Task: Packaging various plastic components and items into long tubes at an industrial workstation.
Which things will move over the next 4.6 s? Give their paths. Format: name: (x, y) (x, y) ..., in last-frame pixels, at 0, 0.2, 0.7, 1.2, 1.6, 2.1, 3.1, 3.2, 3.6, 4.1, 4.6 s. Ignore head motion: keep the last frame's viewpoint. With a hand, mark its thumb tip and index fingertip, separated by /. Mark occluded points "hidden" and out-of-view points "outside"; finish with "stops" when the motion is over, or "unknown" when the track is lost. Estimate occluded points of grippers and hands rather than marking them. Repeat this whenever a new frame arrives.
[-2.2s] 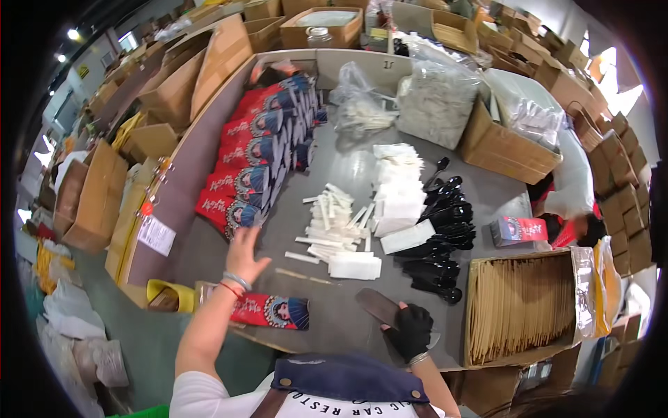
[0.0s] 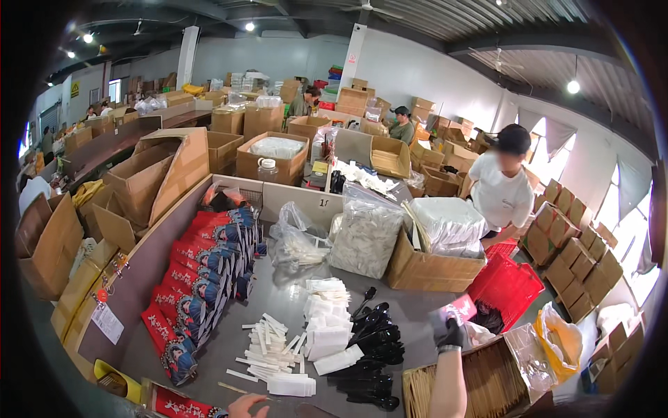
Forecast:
stack of red printed sleeves: (455, 312) (410, 341) (294, 407) (283, 405) (249, 386) (233, 394) (237, 396) (226, 395) (227, 397) (215, 411) (234, 415)
left hand: (269, 410)/(265, 398) (306, 408)/(306, 392) (296, 405)/(300, 396) (272, 396)/(287, 392) (223, 376)/(240, 369) (201, 377)/(221, 373) (213, 376)/(232, 376) (200, 376)/(220, 375) (198, 383)/(217, 379) (187, 398)/(206, 394) (213, 407)/(224, 400)
right hand: (453, 319)/(448, 314) (411, 374)/(408, 362) (315, 408)/(308, 392) (324, 416)/(322, 414) outside outside outside outside outside outside outside

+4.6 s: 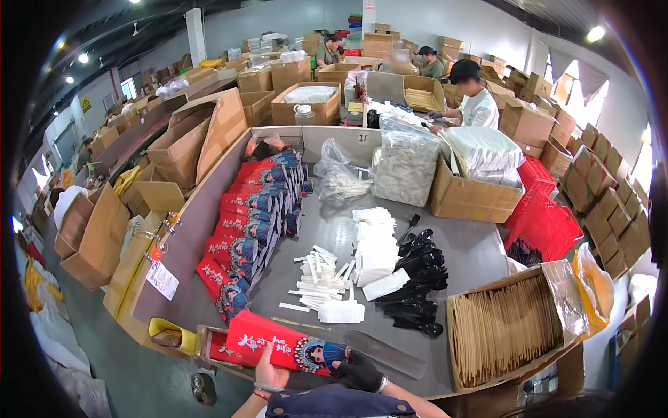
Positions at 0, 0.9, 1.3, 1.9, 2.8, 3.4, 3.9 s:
curved metal chute: (386, 354) (386, 354) (386, 354) (386, 354) (387, 347) (347, 368) (334, 364)
stack of red printed sleeves: (285, 348) (322, 366) (314, 360) (263, 356) (250, 352) stops
left hand: (265, 343)/(276, 335) (287, 374)/(278, 355) (278, 370)/(270, 355) (228, 355)/(220, 341) (300, 372)/(293, 336) (306, 360)/(280, 333) (299, 333)/(291, 313)
right hand: (334, 363)/(332, 361) (366, 376)/(373, 357) (359, 373)/(364, 358) (308, 360)/(310, 362) (385, 363)/(391, 342) (348, 376)/(352, 356) (379, 349)/(382, 332)

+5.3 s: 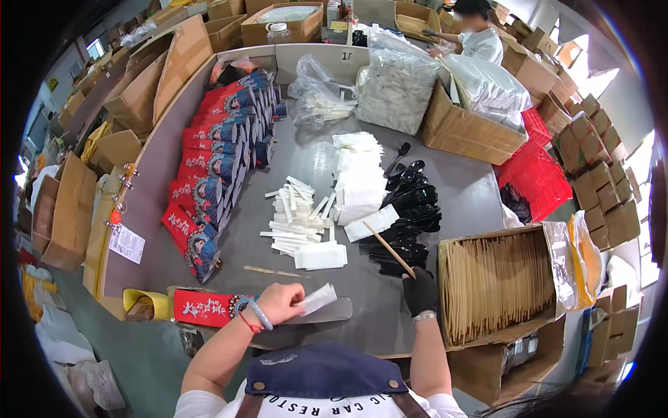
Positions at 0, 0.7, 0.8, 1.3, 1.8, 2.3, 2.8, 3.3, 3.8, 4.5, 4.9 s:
curved metal chute: (316, 312) (316, 312) (316, 312) (316, 312) (316, 312) (341, 309) (331, 303) (337, 313) (316, 311) stops
red printed sleeve: (223, 310) (223, 310) (223, 310) (223, 310) (229, 310) (250, 306) (227, 289) (183, 256) stops
pair of wooden chopsticks: (391, 251) (372, 258) (338, 279) (326, 303) (315, 314) hidden hidden hidden hidden hidden hidden
white napkin with wrapped toothpick: (315, 300) (317, 311) (318, 312) (307, 316) (302, 318) hidden hidden hidden hidden hidden hidden
white napkin with wrapped toothpick: hidden hidden hidden hidden hidden hidden hidden hidden hidden (281, 261) (272, 272)
black plastic spoon: hidden (398, 273) (359, 290) (332, 310) (320, 306) (310, 305) hidden hidden hidden hidden hidden
left hand: (304, 308)/(300, 301) (300, 324)/(304, 319) (297, 330)/(302, 322) (284, 329)/(287, 315) (284, 331)/(282, 301) (301, 323)/(302, 295) (267, 301)/(275, 295) (284, 314)/(257, 286) (286, 285)/(277, 263) (273, 264)/(268, 264) (292, 260)/(285, 262)
right hand: (407, 276)/(414, 272) (397, 276)/(401, 273) (369, 290)/(372, 286) (361, 310)/(355, 300) (350, 319)/(341, 309) (316, 325)/(316, 314) (337, 320)/(344, 296) (339, 326)/(346, 302) (338, 308)/(343, 287) (490, 304)/(495, 302) (501, 310)/(505, 305)

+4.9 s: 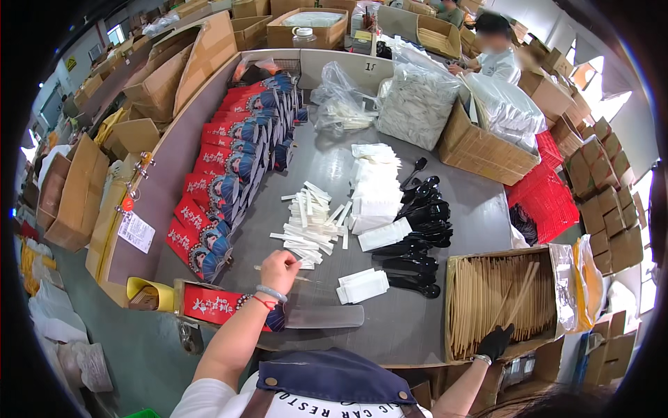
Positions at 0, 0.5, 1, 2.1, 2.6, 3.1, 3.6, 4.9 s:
curved metal chute: (322, 317) (322, 317) (322, 317) (322, 317) (322, 317) (329, 315) (343, 316) (324, 315)
red printed sleeve: (230, 307) (230, 307) (230, 307) (230, 307) (252, 308) (254, 306) (205, 235) (205, 235)
pair of wooden chopsticks: (518, 296) (410, 262) (379, 259) (336, 313) (333, 320) hidden hidden hidden
white napkin with wrapped toothpick: (284, 274) (310, 265) (328, 265) (322, 319) hidden hidden hidden hidden
black plastic spoon: (417, 287) (417, 287) (406, 288) (341, 309) (341, 309) hidden hidden hidden
small stack of white napkins: (362, 286) (351, 273) (345, 272) stops
left hand: (305, 264)/(298, 266) (333, 282)/(332, 273) (327, 284)/(325, 273) (286, 333)/(286, 306) (307, 331)/(310, 303) (306, 320)/(313, 315) (293, 314)/(269, 284) (277, 262)/(278, 260)
right hand: (503, 330)/(507, 326) (417, 288)/(420, 284) (406, 278)/(408, 273) (368, 321)/(363, 309) (348, 326)/(344, 317) (335, 331)/(338, 305) (347, 332)/(355, 306) (486, 321)/(491, 320)

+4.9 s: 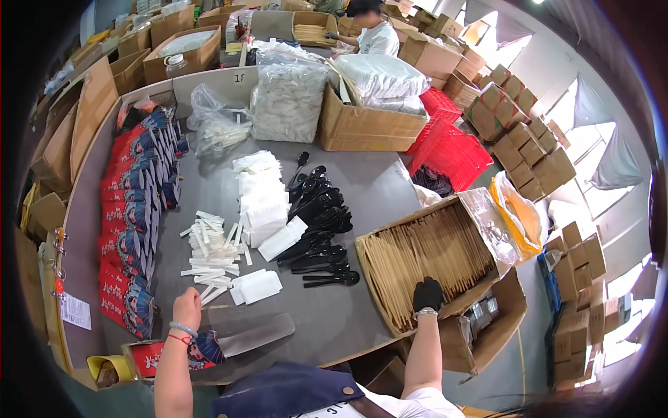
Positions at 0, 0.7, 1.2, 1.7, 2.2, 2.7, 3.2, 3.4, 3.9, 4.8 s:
pair of wooden chopsticks: hidden (375, 294) (351, 257) (406, 259) (385, 272) (378, 274) (388, 273) (446, 284) (409, 380) (336, 317)
left hand: (198, 299)/(198, 297) (239, 293)/(240, 285) (242, 303)/(237, 286) (240, 310)/(234, 293) (238, 311)/(231, 293) (238, 310)/(231, 292) (238, 310)/(232, 292) (235, 308)/(228, 290) (229, 303)/(225, 283) (232, 303)/(229, 292)
right hand: (420, 285)/(425, 281) (350, 298)/(347, 298) (362, 285)/(363, 281) (407, 286)/(409, 286) (403, 291)/(407, 291) (400, 293)/(406, 291) (409, 293)/(417, 288) (444, 308)/(449, 306) (403, 399)/(406, 397) (335, 321)/(336, 314)

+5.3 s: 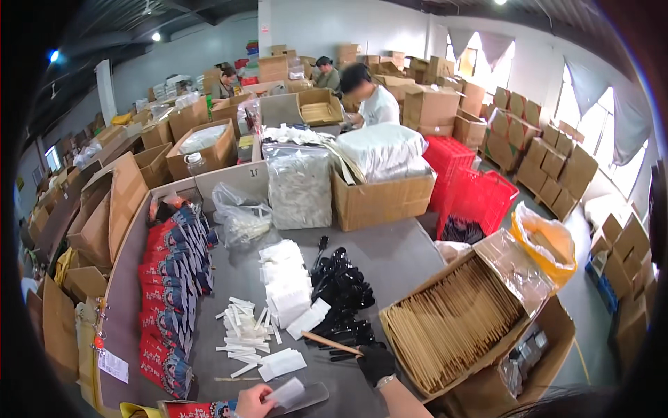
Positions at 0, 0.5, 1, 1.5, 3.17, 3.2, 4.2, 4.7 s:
curved metal chute: (301, 398) (301, 398) (301, 398) (301, 398) (322, 387) (326, 388) (310, 392) (306, 397)
red printed sleeve: (210, 411) (210, 411) (210, 411) (210, 411) (229, 408) (230, 409) (164, 373) (164, 373)
pair of wooden chopsticks: (332, 344) (332, 345) (329, 345) (266, 401) hidden hidden hidden hidden
left hand: (275, 400)/(271, 395) (276, 407)/(272, 403) (279, 411)/(276, 408) outside/(284, 408) (281, 408)/(280, 398) (283, 408)/(281, 398) (263, 406)/(252, 391) (261, 405)/(239, 388)
right hand: (358, 354)/(359, 348) (359, 351)/(362, 347) (359, 354)/(361, 348) (298, 394)/(297, 387) (288, 408)/(287, 392) (291, 410)/(287, 393) (316, 404)/(321, 385) (308, 410)/(310, 389)

